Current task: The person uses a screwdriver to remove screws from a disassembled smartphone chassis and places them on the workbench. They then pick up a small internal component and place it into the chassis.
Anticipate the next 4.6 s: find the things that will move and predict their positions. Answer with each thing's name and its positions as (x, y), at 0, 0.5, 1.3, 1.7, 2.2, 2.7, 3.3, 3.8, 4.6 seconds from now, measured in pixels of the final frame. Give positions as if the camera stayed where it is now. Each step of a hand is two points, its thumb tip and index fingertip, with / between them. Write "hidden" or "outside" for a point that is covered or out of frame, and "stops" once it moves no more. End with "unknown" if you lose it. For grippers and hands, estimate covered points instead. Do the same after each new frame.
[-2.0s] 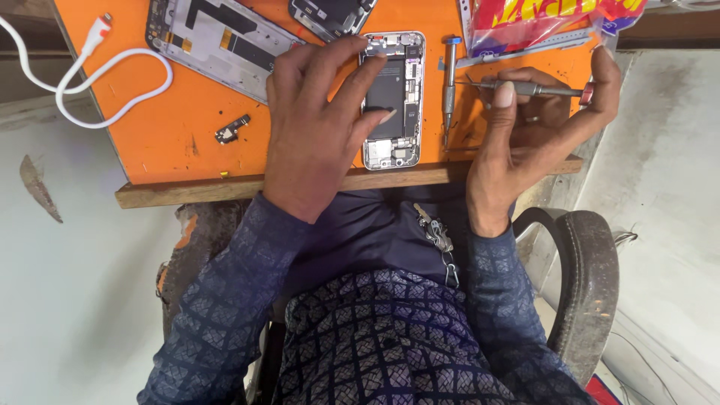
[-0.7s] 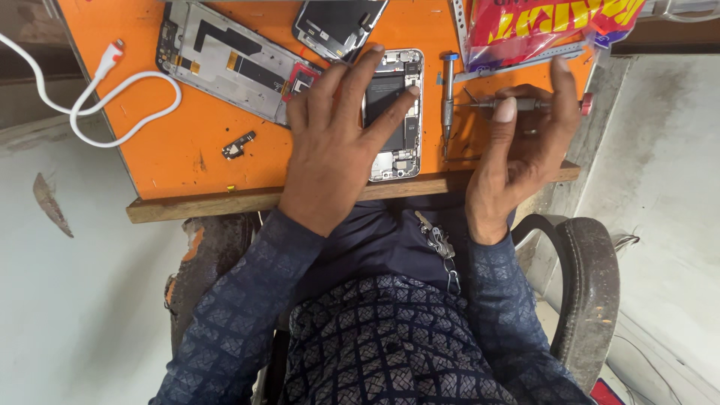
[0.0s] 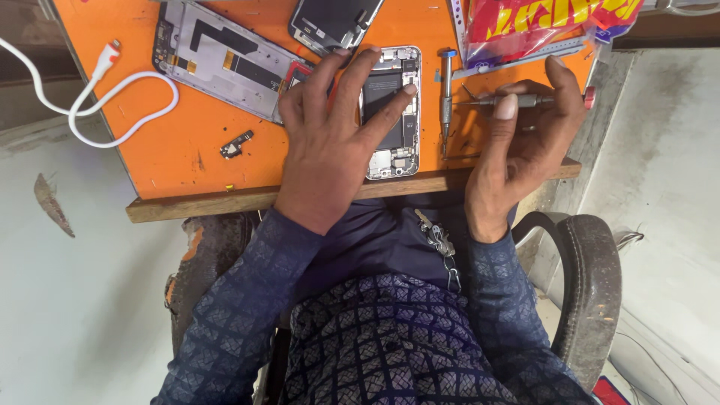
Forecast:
grey precision screwdriver with red cap: (531, 100) (517, 124) (367, 106) (319, 102) (367, 101) (416, 125) (413, 128) (411, 130) (405, 152)
left hand: (365, 129)/(408, 92) (230, 76)/(219, 64) (232, 93)/(218, 92) (229, 88)/(219, 89) (251, 103)/(235, 87) (317, 134)/(306, 110) (314, 132)/(305, 121) (315, 134)/(306, 124) (328, 147)/(332, 123)
right hand: (509, 101)/(550, 75) (473, 110)/(586, 89) (347, 106)/(395, 87) (311, 105)/(344, 108) (344, 96)/(396, 81) (396, 123)/(453, 109) (393, 127)/(448, 115) (391, 130)/(444, 122) (387, 153)/(430, 144)

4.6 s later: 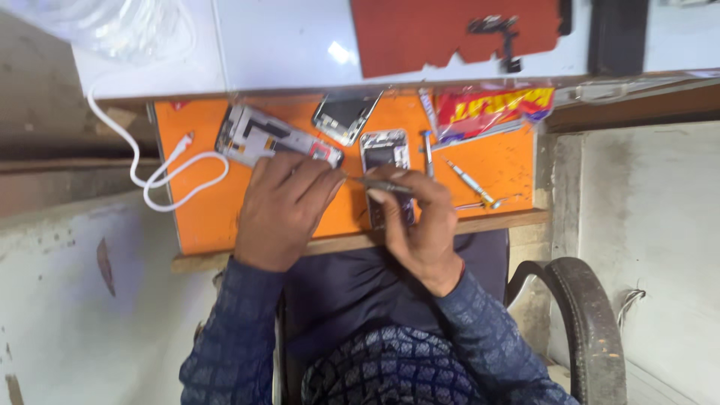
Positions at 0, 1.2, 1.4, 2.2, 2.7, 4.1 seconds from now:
grey precision screwdriver with red cap: (389, 187) (412, 178) (411, 177) (418, 233) (435, 179) (413, 167)
left hand: (336, 189)/(338, 172) (358, 189)/(360, 176) (362, 192)/(357, 173) (371, 261)/(360, 240) (369, 196)/(353, 167) (356, 174)/(353, 165)
right hand: (377, 191)/(403, 177) (401, 185)/(422, 160) (400, 182)/(431, 155) (411, 241)/(433, 214) (419, 182)/(452, 156) (401, 170)/(436, 148)

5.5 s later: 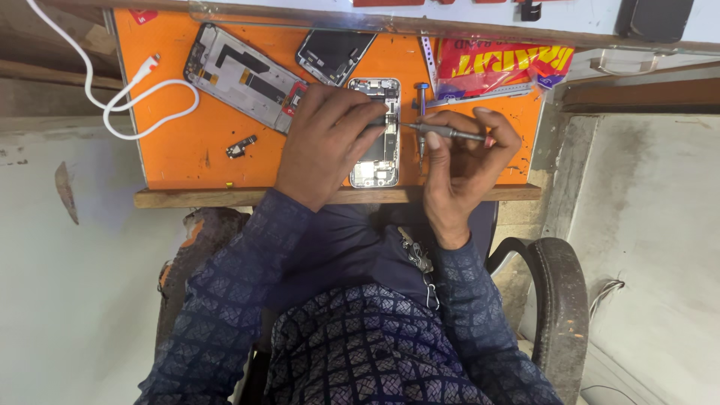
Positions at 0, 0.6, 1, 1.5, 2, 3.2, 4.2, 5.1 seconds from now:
grey precision screwdriver with red cap: (447, 132) (433, 116) (431, 112) (432, 100) (432, 100) (454, 84) (433, 90) (424, 88)
left hand: (378, 131)/(379, 107) (377, 158)/(381, 125) (373, 151)/(373, 109) (384, 151)/(380, 96) (386, 149)/(380, 98) (388, 138)/(379, 84) (377, 146)/(369, 97) (374, 140)/(360, 96)
right hand: (433, 133)/(476, 117) (431, 118)/(468, 88) (426, 111)/(463, 89) (423, 99)/(461, 78) (426, 99)/(464, 80) (441, 93)/(489, 57) (423, 105)/(458, 63) (414, 99)/(455, 59)

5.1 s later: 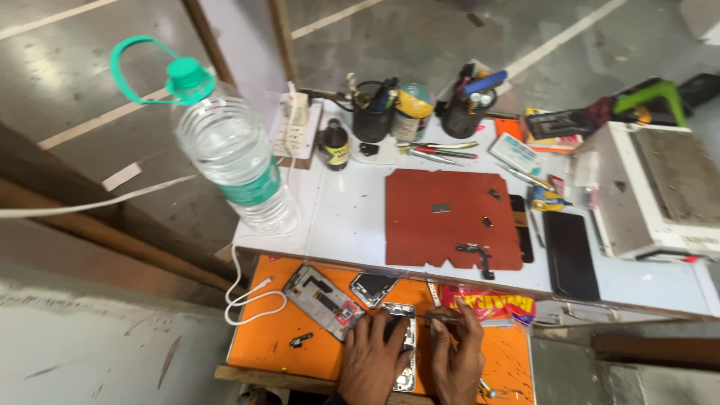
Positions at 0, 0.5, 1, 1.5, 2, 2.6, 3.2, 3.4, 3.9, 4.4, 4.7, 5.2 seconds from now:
grey precision screwdriver with red cap: (443, 317) (436, 318) (434, 323) (439, 319) (445, 315) (453, 300) (446, 325) (442, 321) (440, 322) (431, 323) (428, 322) (425, 320)
left hand: (412, 352)/(402, 318) (407, 355)/(399, 319) (404, 360)/(397, 325) (404, 359)/(395, 325) (408, 353)/(397, 320) (416, 350)/(405, 315) (430, 371)/(421, 332) (426, 367)/(418, 327) stops
right hand: (438, 324)/(461, 302) (435, 325)/(459, 303) (432, 319)/(453, 301) (434, 318)/(457, 301) (439, 311)/(464, 292) (447, 307)/(472, 288) (444, 326)/(459, 310) (441, 322)/(453, 305) (437, 322)/(450, 306) (433, 324)/(439, 306) (432, 322)/(433, 305) (429, 320)/(430, 301)

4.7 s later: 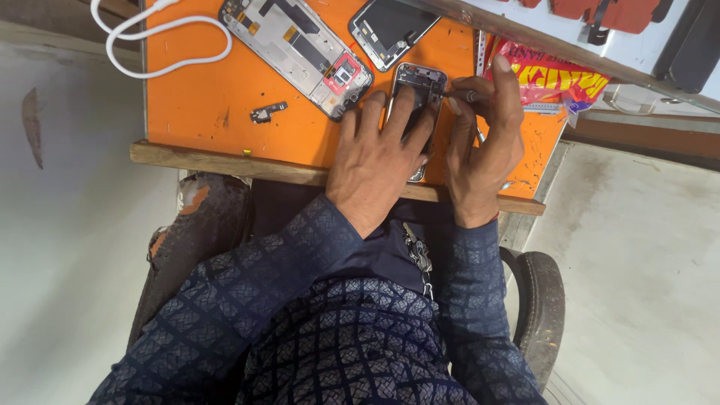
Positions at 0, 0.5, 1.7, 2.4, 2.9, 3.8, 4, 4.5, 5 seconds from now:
grey precision screwdriver with red cap: (470, 96) (468, 92) (461, 93) (459, 91) (458, 94) (542, 128) (544, 141) (547, 141) (536, 137)
left hand: (424, 159)/(431, 104) (421, 159)/(426, 105) (421, 160)/(426, 103) (420, 160)/(425, 104) (421, 159)/(425, 105) (425, 160)/(430, 109) (417, 147)/(416, 105) (365, 148)/(380, 120) (380, 160)/(396, 119)
right hand: (467, 97)/(504, 67) (463, 93)/(505, 57) (473, 87)/(489, 51) (468, 90)/(485, 56) (466, 91)/(479, 59) (542, 129)/(602, 120) (548, 144)/(599, 137) (559, 141)/(602, 131) (540, 139)/(584, 126)

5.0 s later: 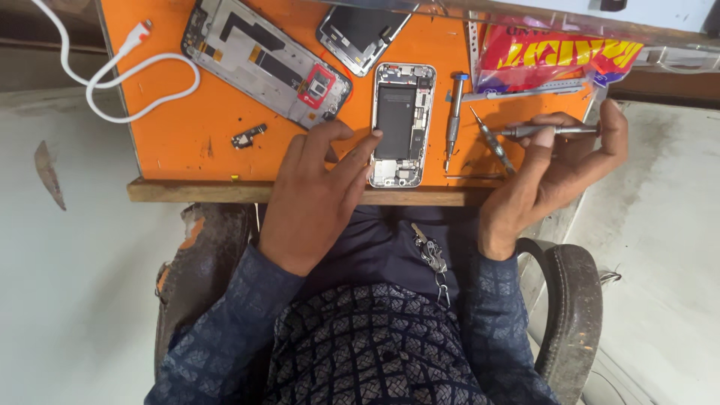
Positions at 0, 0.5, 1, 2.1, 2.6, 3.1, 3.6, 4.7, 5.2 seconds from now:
grey precision screwdriver with red cap: (546, 130) (541, 131) (540, 129) (548, 129) (547, 129) (533, 127) (429, 110) (388, 94) (388, 94)
left hand: (365, 175)/(375, 132) (360, 170)/(374, 124) (358, 175)/(373, 125) (415, 132)/(418, 75) (412, 130)/(417, 75) (415, 214)/(412, 198) (391, 254)/(390, 252) (387, 252)/(391, 254) (391, 244)/(389, 249)
right hand: (550, 134)/(605, 114) (548, 131)/(564, 107) (547, 128)/(551, 110) (553, 128)/(543, 115) (550, 131)/(546, 115) (516, 129)/(540, 116) (410, 117)/(470, 85) (373, 96)/(412, 87) (374, 93)/(414, 84)

